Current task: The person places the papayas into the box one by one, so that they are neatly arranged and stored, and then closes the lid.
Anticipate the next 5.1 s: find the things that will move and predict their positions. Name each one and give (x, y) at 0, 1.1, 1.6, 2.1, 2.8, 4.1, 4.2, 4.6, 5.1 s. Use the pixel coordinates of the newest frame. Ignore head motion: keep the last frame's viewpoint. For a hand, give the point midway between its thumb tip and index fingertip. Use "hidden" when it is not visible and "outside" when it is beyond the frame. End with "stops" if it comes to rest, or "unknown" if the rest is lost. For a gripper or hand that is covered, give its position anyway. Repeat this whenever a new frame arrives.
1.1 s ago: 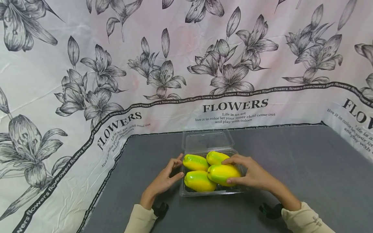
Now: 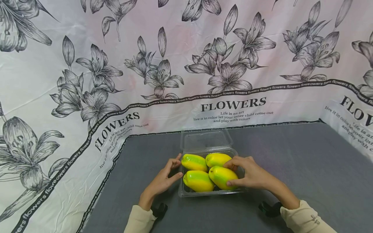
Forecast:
right hand: (227, 175) (229, 167) (233, 158) (237, 151) (236, 139) (229, 135) (229, 135) (229, 134) (230, 130)

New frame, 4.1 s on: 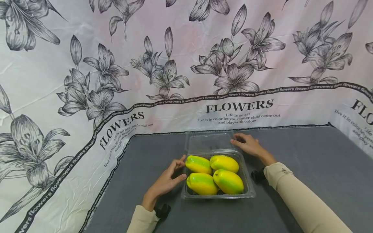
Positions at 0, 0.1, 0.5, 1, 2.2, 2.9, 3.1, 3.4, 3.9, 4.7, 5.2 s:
right hand: (235, 137) (234, 137) (234, 136) (236, 132) (238, 133) (242, 141) (244, 144) (245, 149) (246, 154) (247, 164) (248, 165)

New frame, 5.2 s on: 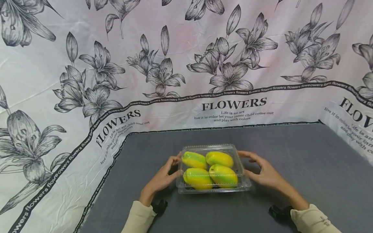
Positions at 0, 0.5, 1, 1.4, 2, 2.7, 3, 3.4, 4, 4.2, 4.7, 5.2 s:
yellow-green papaya: (223, 176) (223, 176) (223, 176) (223, 176) (223, 176) (224, 173) (223, 169) (224, 164) (223, 161) (223, 160) (223, 157) (223, 157)
clear plastic box with hinged lid: (212, 169) (212, 169) (212, 169) (212, 169) (212, 168) (211, 166) (211, 161) (212, 157) (212, 154) (211, 154) (212, 151) (212, 150)
left hand: (186, 167) (185, 167) (183, 161) (181, 161) (183, 168) (184, 166) (184, 162) (186, 161) (187, 163) (187, 162) (187, 158) (189, 163)

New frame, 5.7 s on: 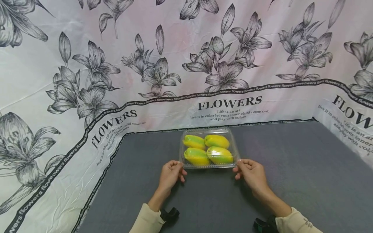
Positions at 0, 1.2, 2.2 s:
left hand: (186, 163) (184, 168) (181, 170)

